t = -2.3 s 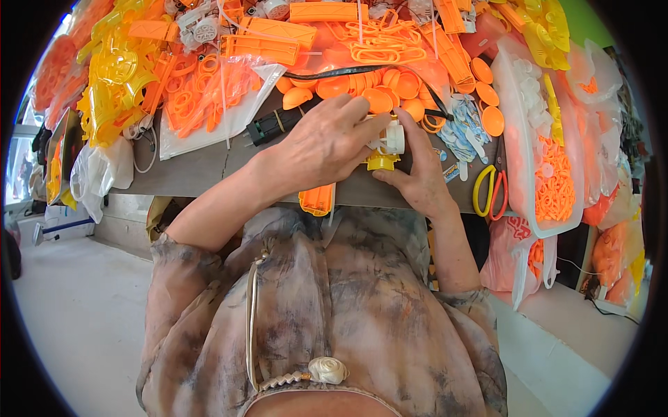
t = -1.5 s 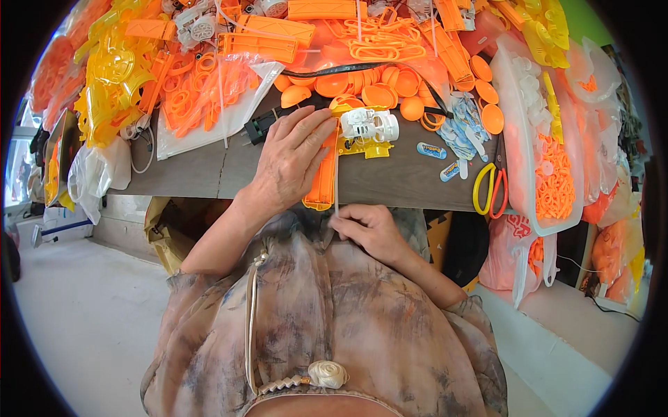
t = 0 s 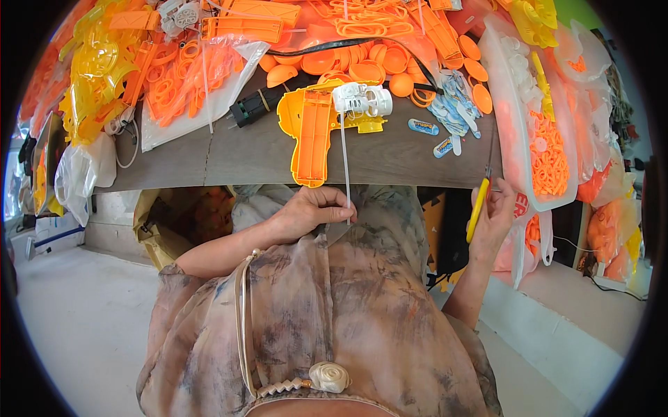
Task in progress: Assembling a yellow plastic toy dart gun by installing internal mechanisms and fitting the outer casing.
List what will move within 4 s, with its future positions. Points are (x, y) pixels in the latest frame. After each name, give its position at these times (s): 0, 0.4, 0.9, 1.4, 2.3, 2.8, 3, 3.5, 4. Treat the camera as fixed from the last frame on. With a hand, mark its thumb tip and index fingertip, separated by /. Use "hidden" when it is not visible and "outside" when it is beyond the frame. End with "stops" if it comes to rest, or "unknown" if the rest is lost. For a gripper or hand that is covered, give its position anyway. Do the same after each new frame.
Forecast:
scissors with yellow and red handles: (483, 192) (395, 243) (384, 240) (385, 240) (486, 202) (488, 164) (483, 155) stops
thin clear plastic tube: (345, 167) (347, 170) (345, 169) (346, 169) (362, 155) (362, 155) (362, 155) (364, 149) (390, 160)
left hand: (349, 211)/(352, 216) (352, 212)/(356, 218) (352, 210)/(353, 218) (353, 210)/(354, 218) (292, 213)/(291, 209) (78, 175)/(75, 174) (96, 162)/(93, 159) (253, 142)/(249, 128) (377, 176)/(384, 162)
right hand: (480, 193)/(495, 181) (381, 272)/(385, 217) (371, 262)/(375, 224) (373, 262)/(377, 226) (478, 193)/(487, 177) (489, 162)/(501, 153) (488, 152)/(499, 143) (362, 191)/(352, 178) (392, 171)/(392, 163)

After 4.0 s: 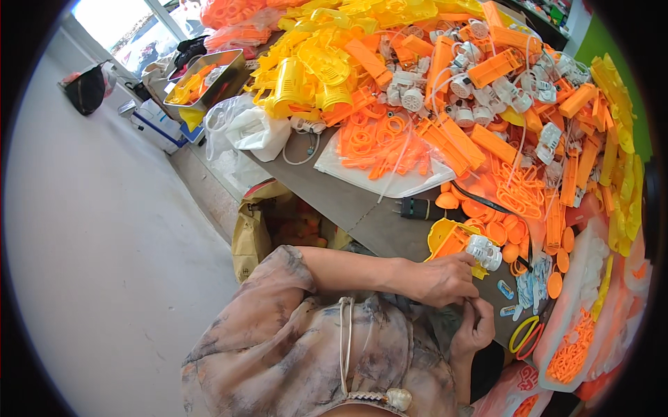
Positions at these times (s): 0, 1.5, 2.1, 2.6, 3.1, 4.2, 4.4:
thin clear plastic tube: (467, 296) (457, 288) (456, 289) (452, 288) (459, 267) (454, 282) (453, 287)
left hand: (458, 304)/(469, 297) (458, 292)/(463, 286) (462, 290)/(467, 285) (461, 290)/(464, 285) (467, 271)/(468, 270) (464, 286)/(467, 280) (461, 288)/(465, 284)
right hand: (468, 305)/(472, 300) (470, 295)/(475, 290) (468, 295)/(476, 293) (471, 297)/(474, 290) (532, 256)/(534, 253) (476, 291)/(478, 287) (482, 293)/(483, 287)

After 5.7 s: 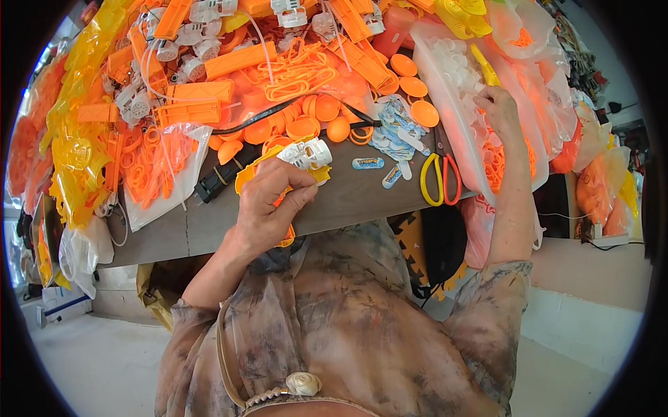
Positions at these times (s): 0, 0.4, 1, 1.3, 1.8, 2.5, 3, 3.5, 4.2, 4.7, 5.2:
yellow toy gun half with orange and white mechanism: (279, 156) (279, 156) (279, 156) (279, 156) (279, 156) (279, 156) (279, 156) (279, 156) (279, 156) (279, 156) (273, 212)
thin clear plastic tube: (318, 185) (320, 185) (316, 182) (313, 182) (308, 184) (294, 192) (321, 187) (344, 184) (334, 177) (340, 191) (330, 197)
translucent round plastic cap: hidden hidden (335, 171) (322, 173) (315, 182) (312, 188) (314, 205) (311, 176) (311, 176) (316, 176) (317, 182)
left hand: (311, 194)/(306, 191) (312, 194)/(307, 191) (306, 190)/(303, 187) (305, 190)/(302, 186) (300, 191)/(298, 187) (306, 201)/(298, 181) (313, 212)/(313, 192) (306, 190)/(308, 165) (306, 194)/(308, 162) (311, 188)/(318, 170) (309, 184)/(319, 172)
right hand: (478, 99)/(482, 102) (472, 99)/(476, 102) (356, 174)/(332, 147) (339, 180)/(317, 154) (318, 198)/(314, 163) (311, 207)/(313, 171) (320, 202)/(316, 197) (363, 194)/(360, 191) (322, 180)/(321, 182) (345, 177)/(344, 167) (336, 184)/(330, 169)

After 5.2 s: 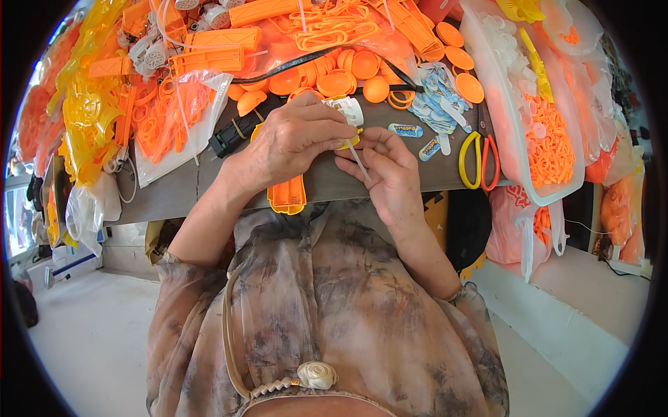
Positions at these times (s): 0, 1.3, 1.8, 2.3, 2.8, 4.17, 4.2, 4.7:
yellow toy gun half with orange and white mechanism: (294, 172) (295, 177) (297, 147) (307, 141) (307, 137) (293, 135) stops
orange ring trigger: hidden hidden hidden hidden hidden (337, 165) (328, 168) (316, 178)
left hand: (339, 144)/(351, 132) (329, 147)/(344, 131) (296, 179)/(289, 143) (301, 175)/(289, 140) (301, 172)/(288, 140) (325, 189)/(326, 151) (322, 185)/(323, 151) (309, 164)/(309, 170)
right hand: (368, 148)/(363, 132) (371, 145)/(352, 133) (341, 147)/(363, 115) (549, 128)/(552, 123) (536, 151)/(534, 149) (352, 170)/(341, 168) (346, 172)/(335, 170) (324, 198)/(318, 181)

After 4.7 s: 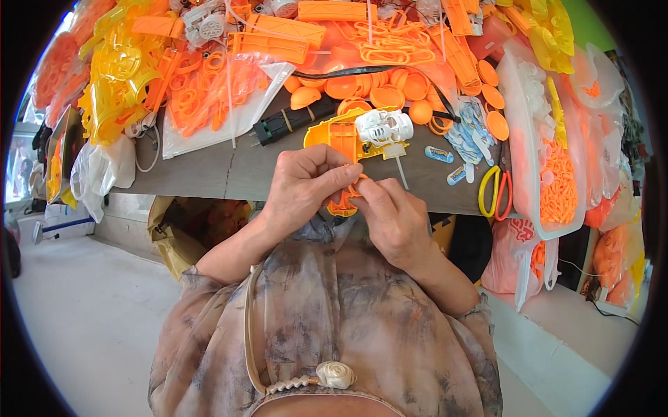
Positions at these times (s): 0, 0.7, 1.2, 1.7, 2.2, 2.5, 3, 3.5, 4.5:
yellow toy gun half with orange and white mechanism: (350, 140) (347, 146) (353, 146) (353, 145) (351, 144) (350, 142) (347, 143) (343, 149) (326, 146)
orange ring trigger: (356, 183) (361, 163) (368, 158) (368, 164) (368, 164) (366, 163) (363, 164) (357, 169) (337, 168)
black battery pack with rubber bands: (290, 120) (290, 120) (290, 120) (290, 120) (275, 134) (225, 103) (312, 78) (325, 90) (249, 102)
left hand: (355, 170)/(350, 175) (338, 183)/(347, 149) (341, 181)/(360, 157) (300, 147)/(298, 117) (254, 153)/(250, 121) (244, 147)/(244, 107) (333, 99)/(335, 89) (342, 120)/(339, 97) (253, 131)/(250, 99)
right hand: (357, 204)/(359, 186) (368, 182)/(373, 174) (378, 182)/(377, 175) (370, 195)/(372, 170) (339, 223)/(343, 178) (339, 220)/(339, 181) (337, 219)/(338, 182) (333, 219)/(337, 182) (321, 216)/(332, 181)

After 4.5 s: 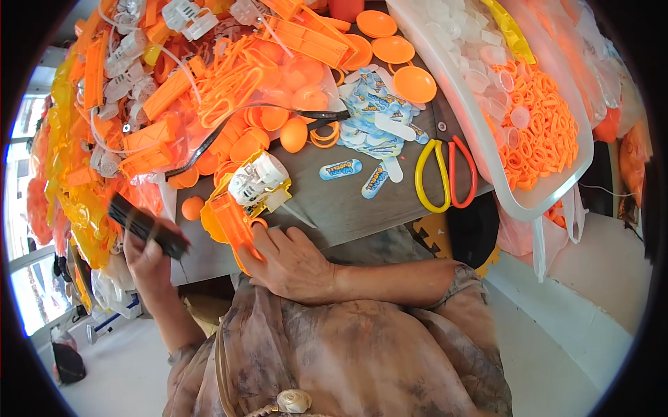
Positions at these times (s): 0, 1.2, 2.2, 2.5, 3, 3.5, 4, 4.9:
yellow toy gun half with orange and white mechanism: (238, 208) (237, 215) (237, 215) (237, 215) (237, 215) (237, 215) (237, 215) (242, 226)
orange ring trigger: (257, 224) (245, 235) stops
black battery pack with rubber bands: (148, 226) (165, 272) stops
yellow vented toy gun casing half: hidden hidden hidden (55, 220) (218, 312) (207, 225) (202, 229) (214, 224)
left hand: (161, 247)/(155, 213) (93, 217)/(77, 218) (34, 223)/(30, 210) (24, 240)/(20, 225) (206, 282)/(206, 266) (192, 247)/(166, 205) (191, 255)/(195, 210) (206, 252)/(205, 210)
right hand: (258, 274)/(247, 246) (284, 227)/(274, 211) (254, 243)/(242, 236) (256, 245)/(245, 239) (239, 320)/(229, 300) (242, 283)/(229, 261) (235, 185)/(249, 168) (262, 190)/(259, 181)

